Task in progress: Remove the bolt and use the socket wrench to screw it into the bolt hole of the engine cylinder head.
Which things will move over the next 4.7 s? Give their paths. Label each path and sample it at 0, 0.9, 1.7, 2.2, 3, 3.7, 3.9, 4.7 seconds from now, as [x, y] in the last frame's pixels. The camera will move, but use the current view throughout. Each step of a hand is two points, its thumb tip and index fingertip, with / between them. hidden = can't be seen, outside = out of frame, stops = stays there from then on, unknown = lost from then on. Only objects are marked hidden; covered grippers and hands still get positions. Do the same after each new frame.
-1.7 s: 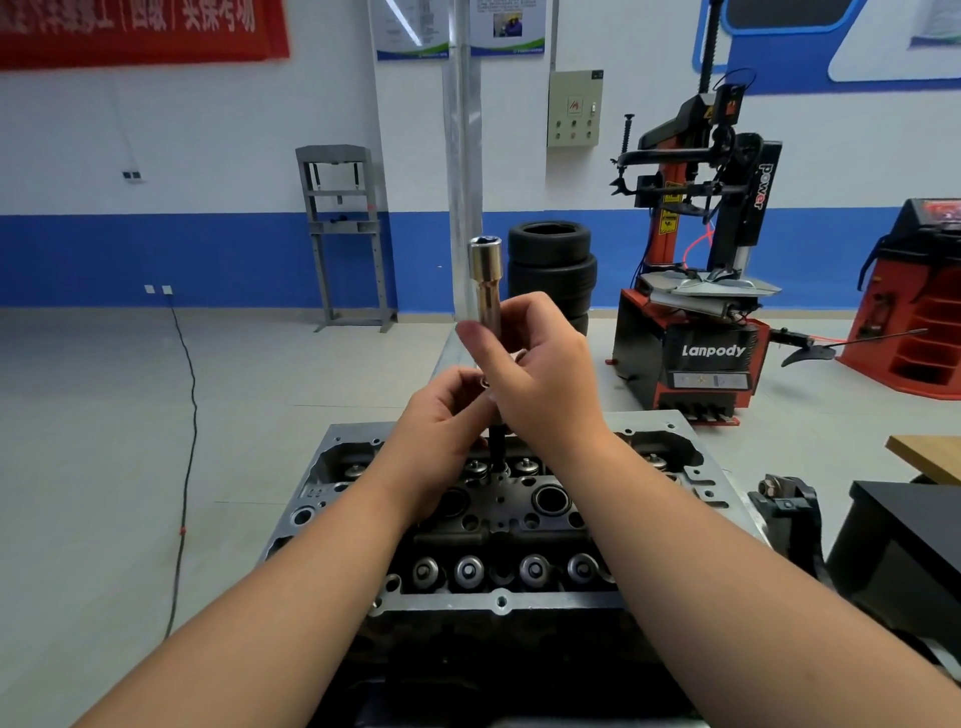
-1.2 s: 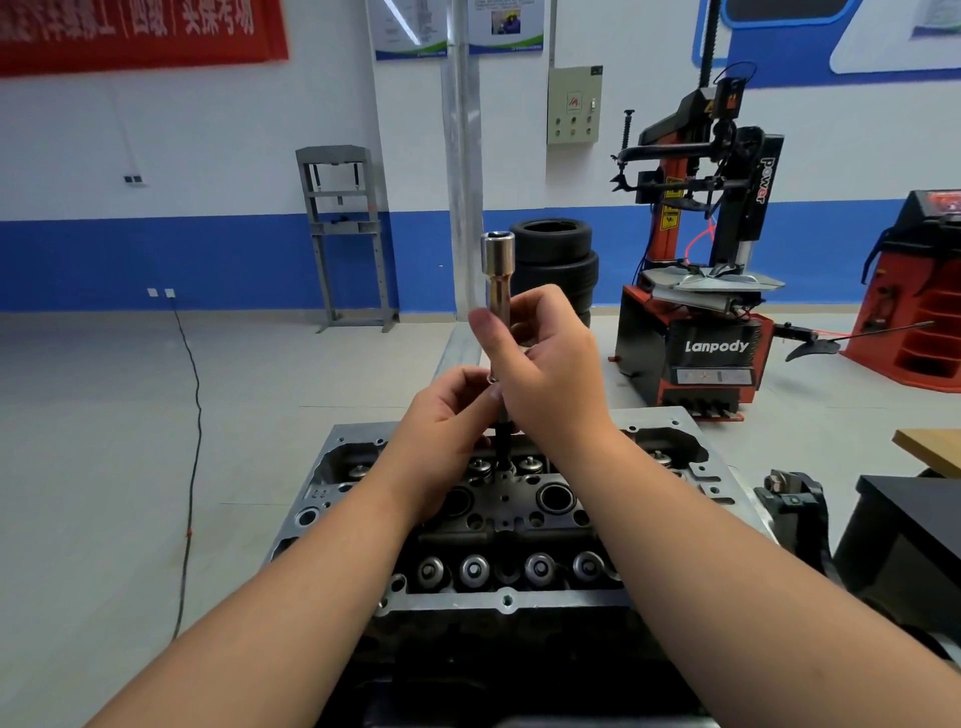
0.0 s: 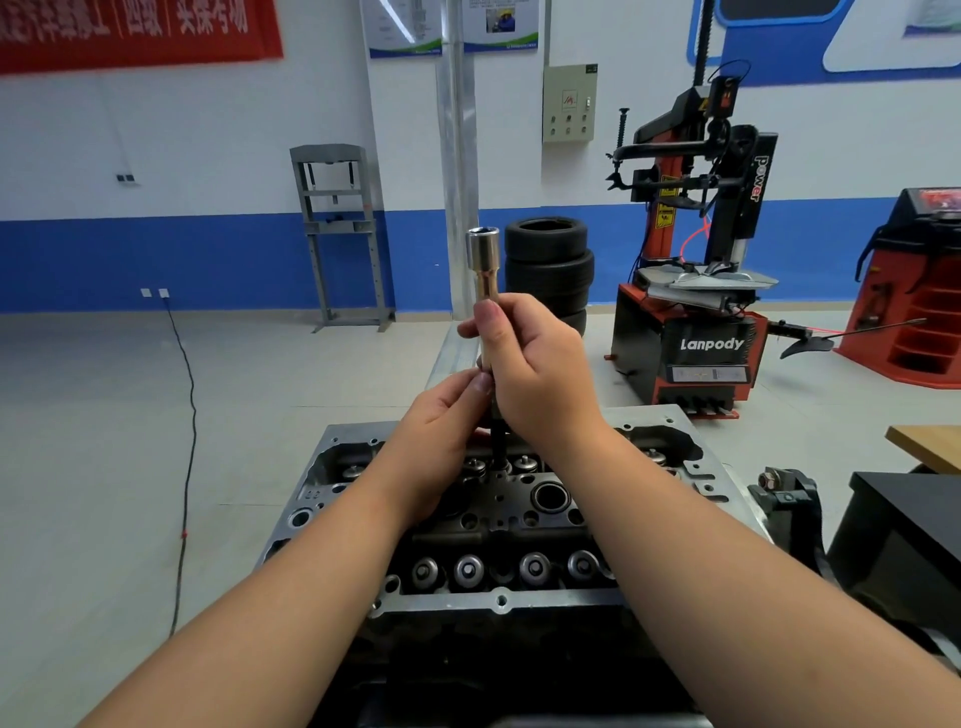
left hand: [484, 373]/[515, 380] [489, 373]/[515, 383] [490, 375]/[516, 376] [485, 369]/[515, 374] [503, 378]/[508, 381] [490, 373]/[515, 372] [503, 387]/[509, 376] [489, 373]/[514, 372]
right hand: [480, 306]/[469, 315] [482, 305]/[471, 317] [476, 302]/[472, 317] [472, 308]/[469, 319] [460, 310]/[483, 316] [475, 302]/[468, 315] stops

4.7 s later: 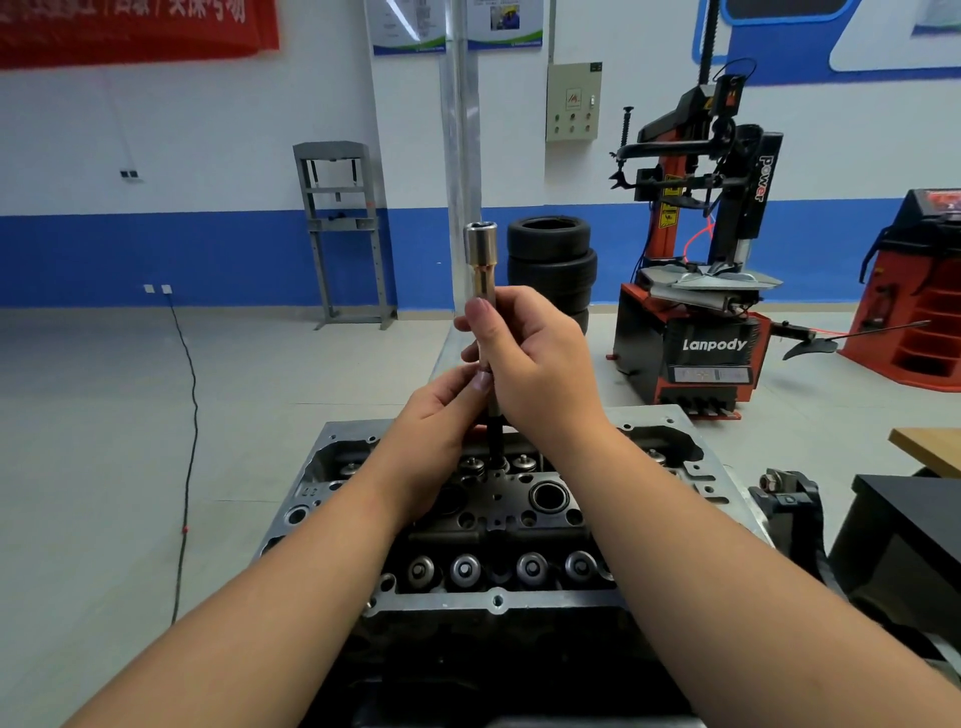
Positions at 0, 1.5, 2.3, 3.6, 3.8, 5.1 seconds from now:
left hand: [487, 371]/[513, 371] [484, 370]/[514, 374] [502, 384]/[498, 378] [487, 373]/[513, 376] [502, 383]/[504, 379] [504, 381]/[502, 387]

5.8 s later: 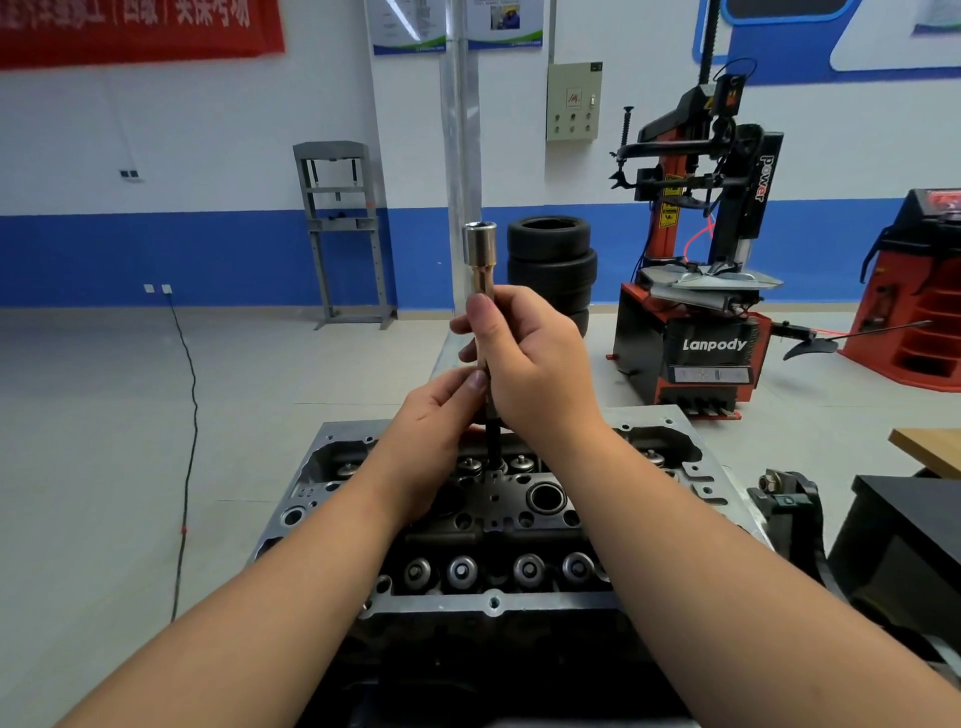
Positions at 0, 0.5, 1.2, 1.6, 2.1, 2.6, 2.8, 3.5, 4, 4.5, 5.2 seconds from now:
left hand: [481, 371]/[511, 380] [480, 367]/[514, 374] [501, 381]/[498, 379] [500, 382]/[502, 377] [499, 384]/[497, 379] [499, 384]/[500, 378] [480, 372]/[510, 374] [501, 379]/[495, 382] [503, 385]/[493, 384] [505, 386]/[509, 378] [484, 368]/[513, 374]
right hand: [473, 297]/[463, 305] [479, 293]/[471, 303] [457, 301]/[476, 297] [462, 298]/[474, 291] [453, 304]/[467, 302] [444, 310]/[465, 308] [473, 293]/[465, 309] [457, 303]/[463, 301] [459, 299]/[466, 303] [451, 305]/[468, 304] [477, 289]/[470, 301]

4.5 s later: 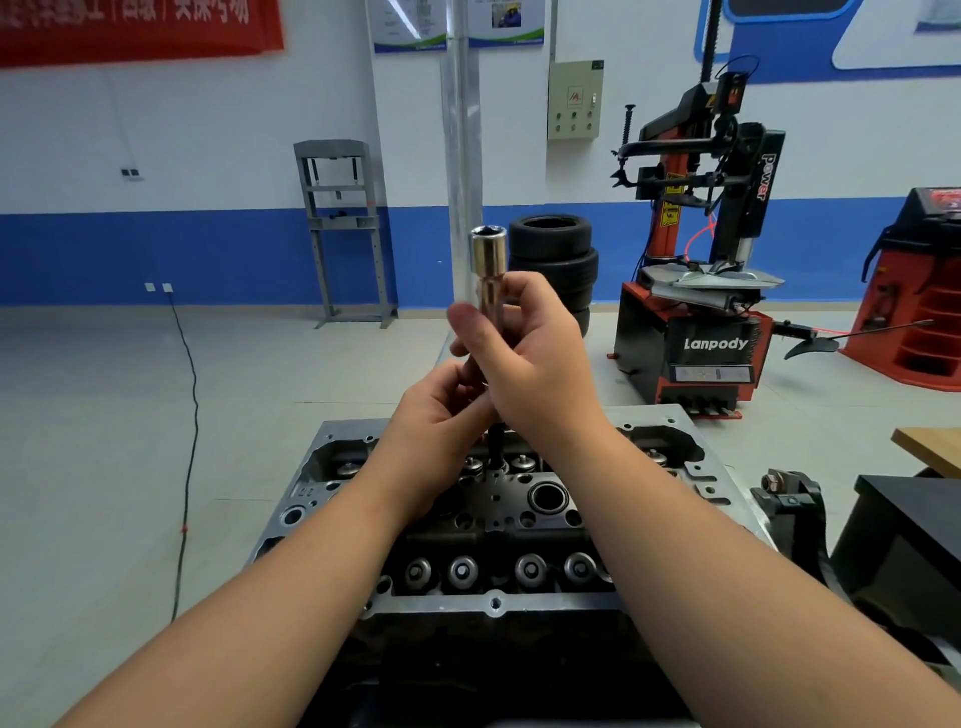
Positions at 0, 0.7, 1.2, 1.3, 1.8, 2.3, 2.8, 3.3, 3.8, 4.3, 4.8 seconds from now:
left hand: [506, 385]/[510, 377] [485, 367]/[514, 373] [487, 371]/[508, 375] [497, 378]/[501, 376] [499, 376]/[492, 376] [504, 384]/[495, 377] [497, 379]/[499, 374] [486, 367]/[505, 372] stops
right hand: [452, 303]/[469, 302] [478, 287]/[471, 300] [479, 289]/[465, 303] [458, 297]/[462, 298] [459, 296]/[467, 295] [454, 302]/[471, 304] [466, 292]/[475, 300] [467, 293]/[466, 309] [476, 289]/[464, 301] stops

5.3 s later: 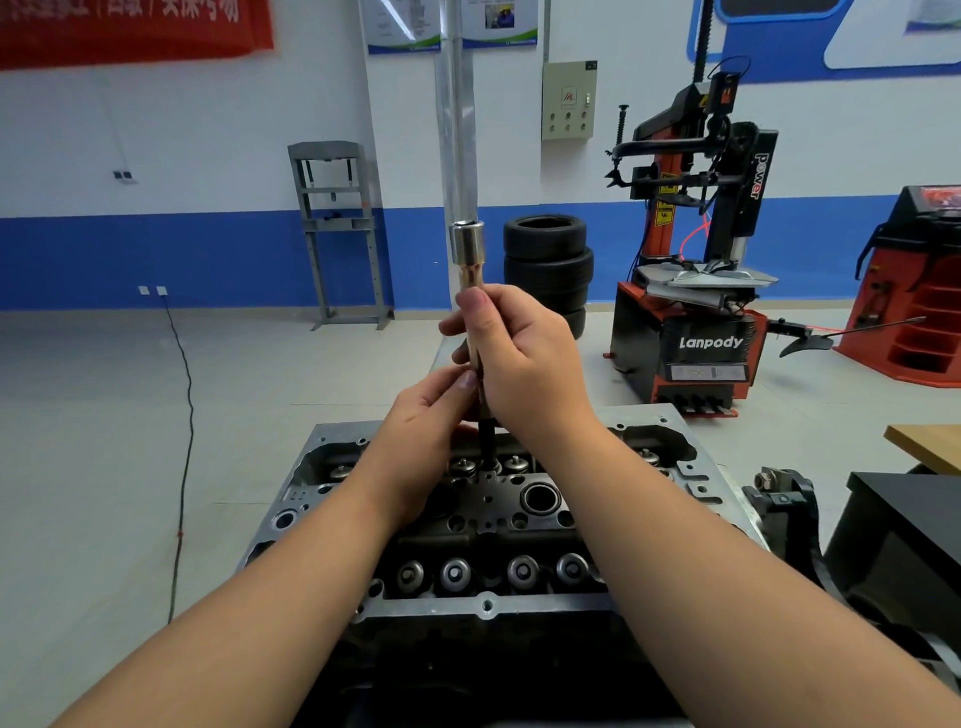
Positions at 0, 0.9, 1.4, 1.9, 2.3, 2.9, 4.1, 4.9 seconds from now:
left hand: [473, 368]/[499, 375] [472, 369]/[504, 377] [473, 366]/[503, 370] [477, 368]/[501, 366] [468, 365]/[503, 376] [491, 380]/[497, 368] [472, 370]/[501, 375] [473, 362]/[503, 375]

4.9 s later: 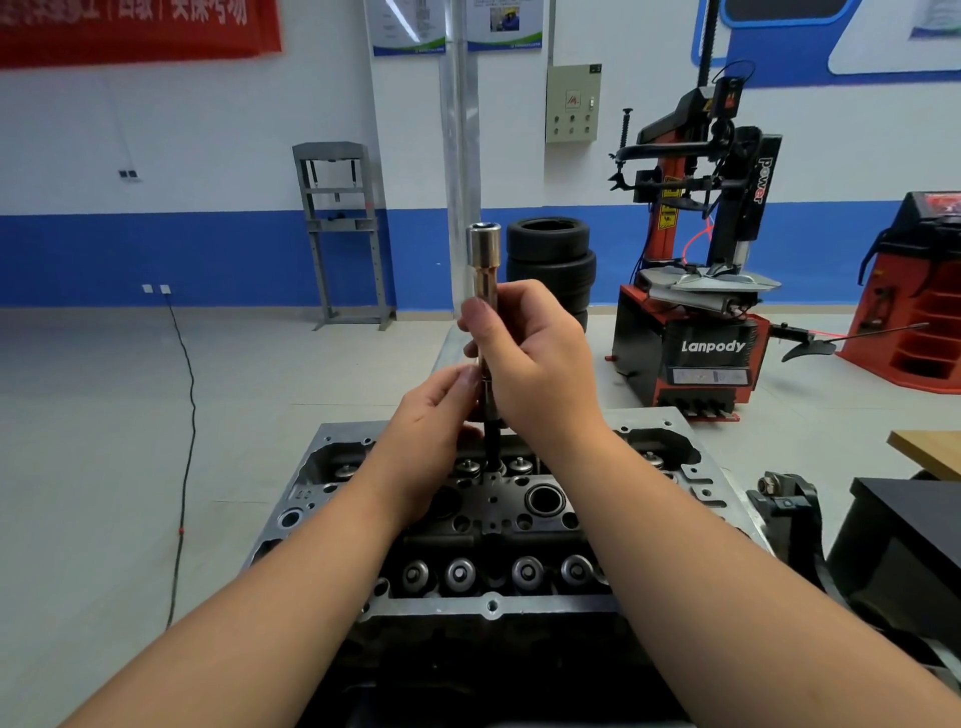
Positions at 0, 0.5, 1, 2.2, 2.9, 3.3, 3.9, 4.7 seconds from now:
left hand: [479, 364]/[508, 376] [479, 363]/[511, 373] [479, 369]/[510, 370] [489, 375]/[499, 383] [496, 379]/[500, 386] stops

